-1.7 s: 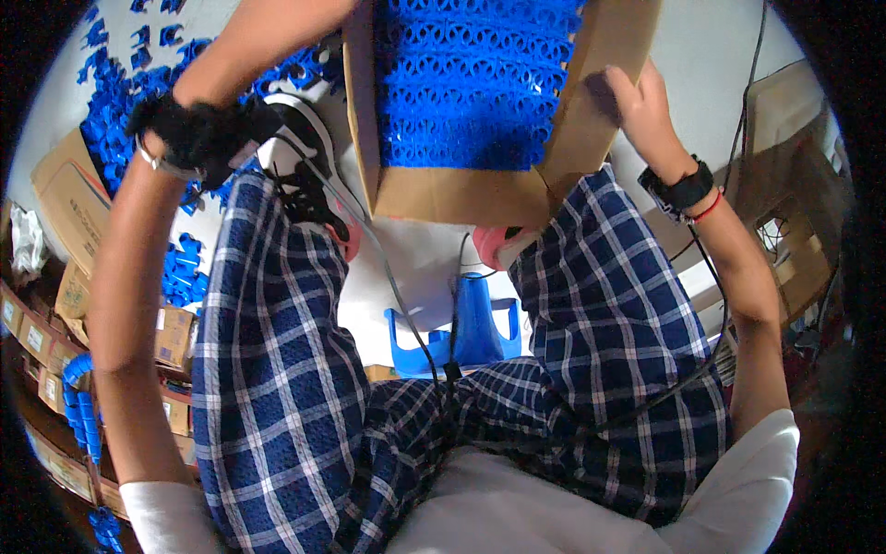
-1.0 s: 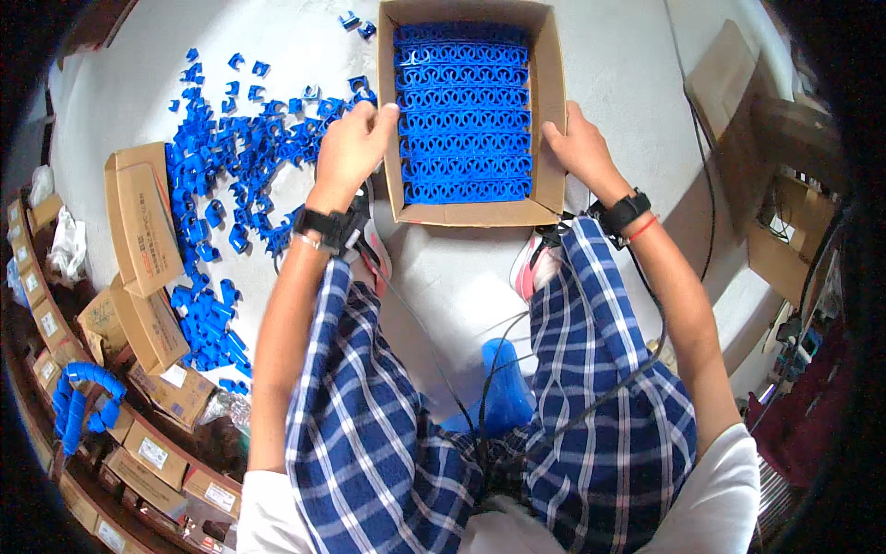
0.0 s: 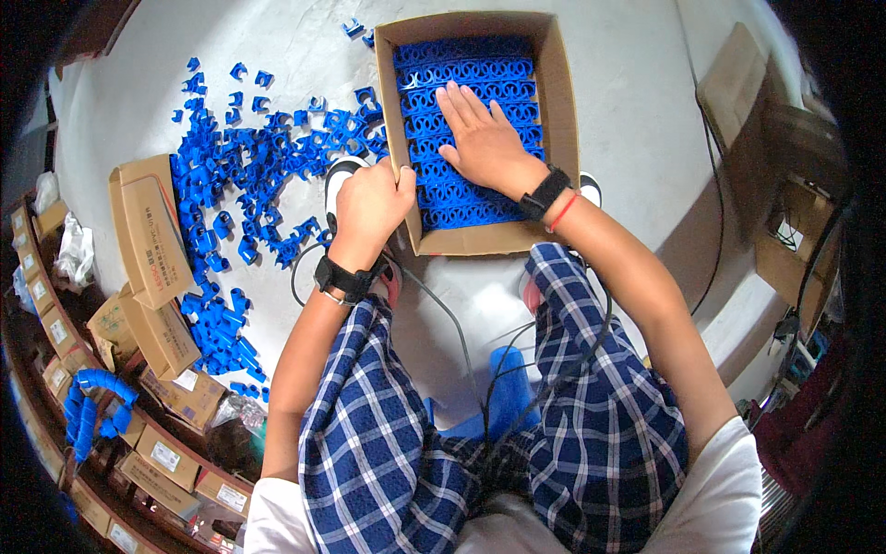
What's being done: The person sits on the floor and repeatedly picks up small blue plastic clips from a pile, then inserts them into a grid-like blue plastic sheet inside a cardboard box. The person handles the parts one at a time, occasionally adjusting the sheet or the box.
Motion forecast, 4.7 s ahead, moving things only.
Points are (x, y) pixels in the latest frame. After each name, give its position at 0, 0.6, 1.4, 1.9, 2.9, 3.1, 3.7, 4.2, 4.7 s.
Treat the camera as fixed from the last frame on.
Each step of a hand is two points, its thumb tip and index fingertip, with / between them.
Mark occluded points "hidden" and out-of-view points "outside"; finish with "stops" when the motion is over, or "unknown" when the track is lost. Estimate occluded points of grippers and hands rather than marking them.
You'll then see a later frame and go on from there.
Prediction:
small blue plastic clip: hidden hidden hidden hidden (395, 149) (407, 144) (424, 130) (428, 185) (430, 221)
small blue plastic clip: hidden hidden hidden hidden hidden (393, 134) (348, 131) (367, 133) (376, 136)
left hand: (406, 169)/(392, 175) (406, 168)/(396, 174) (406, 168)/(393, 178) (406, 167)/(394, 177) (374, 132)/(407, 117) (390, 138)/(406, 112) (353, 126)/(357, 116) (377, 131)/(374, 122) (382, 133)/(379, 125)
right hand: (444, 148)/(443, 91) (433, 144)/(433, 93) (429, 135)/(428, 88) (423, 130)/(423, 79) (405, 166)/(385, 131) (409, 163)/(393, 126) (422, 151)/(415, 115) (434, 195)/(447, 195) (435, 211)/(441, 205)

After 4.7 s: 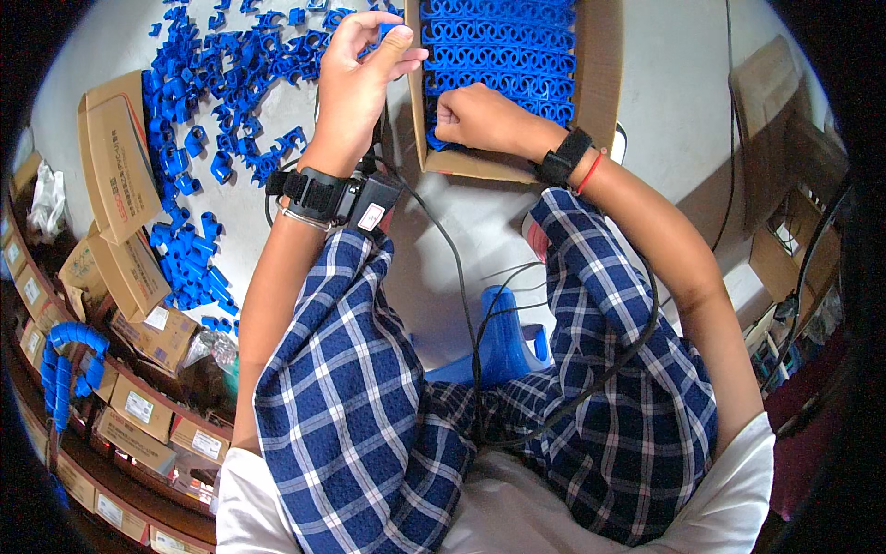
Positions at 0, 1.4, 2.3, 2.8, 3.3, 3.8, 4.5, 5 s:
small blue plastic clip: (390, 33) (406, 38) (447, 37) (469, 60) (471, 83) hidden hidden hidden
left hand: (400, 30)/(395, 23) (417, 36)/(413, 27) (453, 64)/(440, 16) (458, 72)/(443, 32) (460, 82)/(438, 63) (451, 71)/(439, 59) (454, 74)/(444, 60) (447, 61)/(440, 49)
right hand: (442, 129)/(449, 123) (444, 130)/(434, 124) (442, 49)/(446, 22) (469, 66)/(462, 49) (478, 86)/(473, 74) (476, 133)/(478, 129) (466, 126)/(459, 119) (461, 129)/(447, 124)

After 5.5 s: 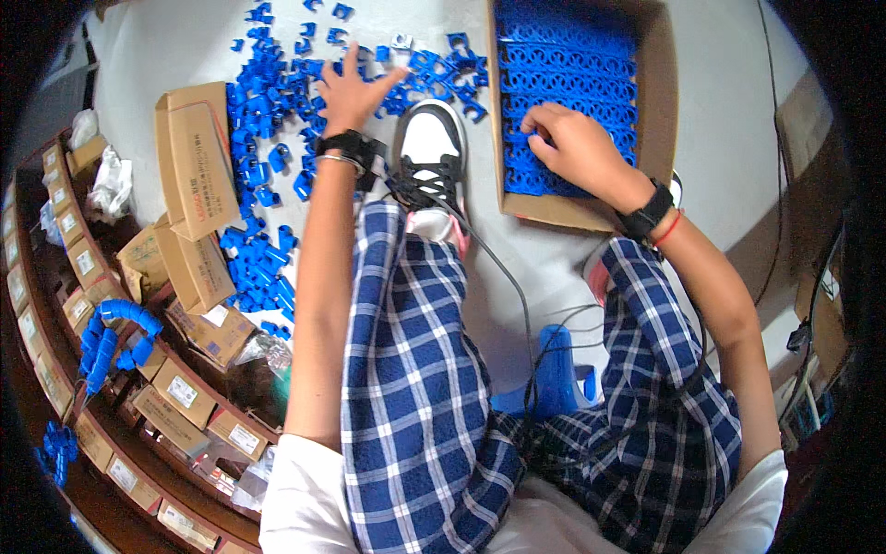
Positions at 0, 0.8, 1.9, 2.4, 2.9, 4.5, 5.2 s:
handful of blue plastic clips: hidden hidden hidden (389, 90) (361, 92) (524, 136) (522, 147)
left hand: (406, 76)/(350, 46) (413, 92)/(378, 59) (407, 95)/(379, 74) (407, 92)/(385, 82) (380, 91)/(363, 81) (542, 119)/(545, 101) (537, 120)/(544, 110)
right hand: (536, 139)/(532, 131) (532, 149)/(530, 143) (510, 180)/(492, 174) outside (512, 346)/(453, 362) (551, 139)/(551, 115) (558, 140)/(548, 112)

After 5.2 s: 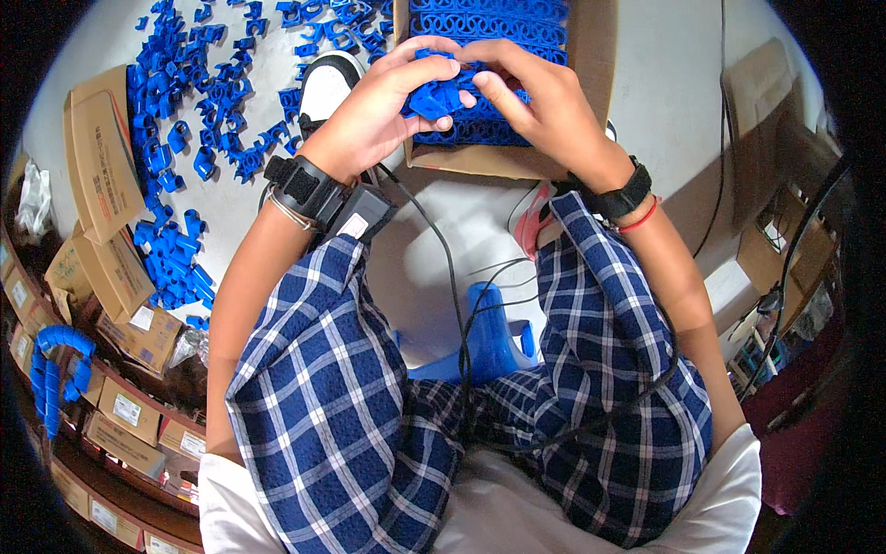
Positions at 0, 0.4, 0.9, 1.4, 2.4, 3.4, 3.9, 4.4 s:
small blue plastic clip: (471, 79) (497, 72) hidden hidden hidden hidden hidden hidden
right hand: (476, 81)/(464, 50) (493, 78)/(496, 71) (487, 137)/(491, 137) (474, 138)/(477, 133) (459, 140)/(453, 113) (453, 123)/(457, 124) (449, 122)/(450, 118) (441, 128)/(426, 121)

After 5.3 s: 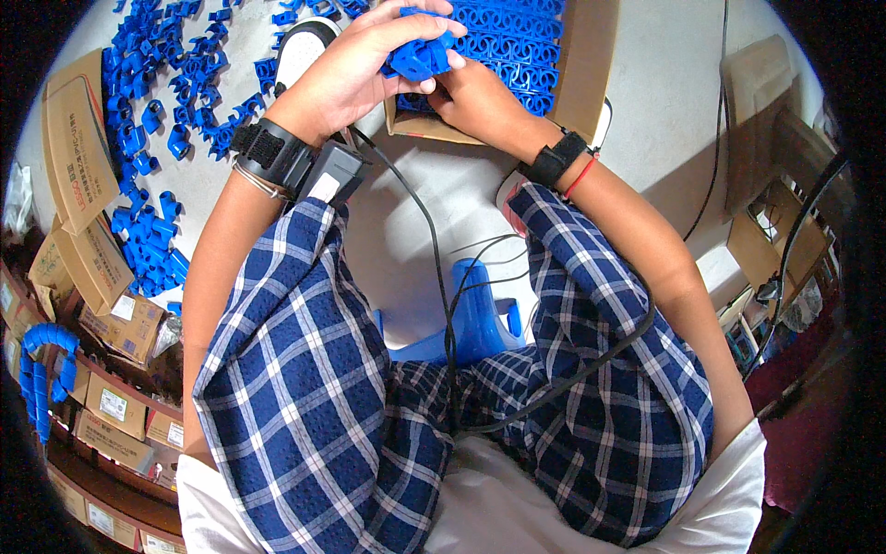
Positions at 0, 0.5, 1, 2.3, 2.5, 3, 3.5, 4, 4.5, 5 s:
right hand: (439, 96)/(421, 86) (437, 93)/(427, 85) (435, 96)/(418, 86) (479, 82)/(468, 73) (480, 97)/(476, 90) (469, 90)/(474, 89) (464, 90)/(467, 88) stops

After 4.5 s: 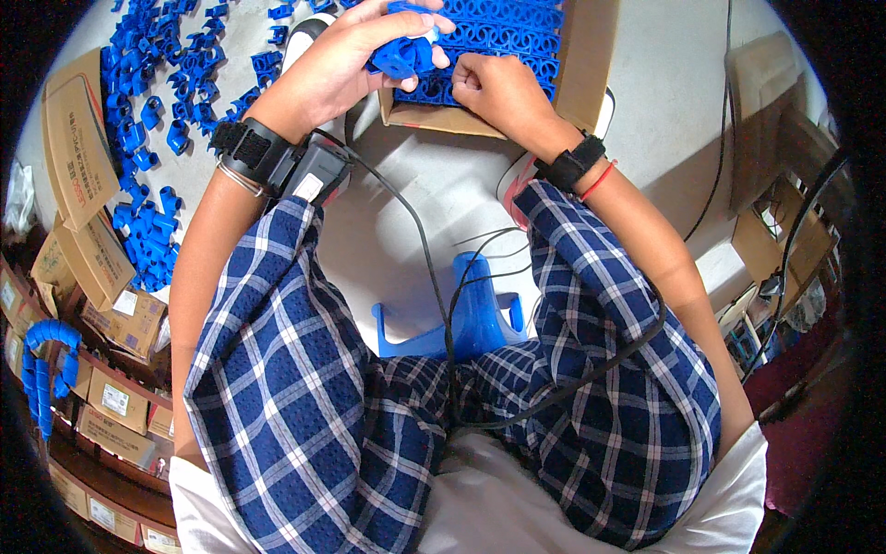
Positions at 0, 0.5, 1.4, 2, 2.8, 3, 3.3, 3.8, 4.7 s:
handful of blue plastic clips: (404, 50) (405, 50) (406, 51) (406, 53) (412, 47) (404, 52) (407, 52) (430, 67) (302, 1)
right hand: (459, 84)/(462, 83) (459, 84)/(462, 83) (458, 84)/(463, 84) (446, 90)/(443, 72) (457, 88)/(444, 76) (460, 88)/(444, 80) (461, 76)/(445, 68) (454, 46)/(451, 19) (497, 49)/(489, 47)

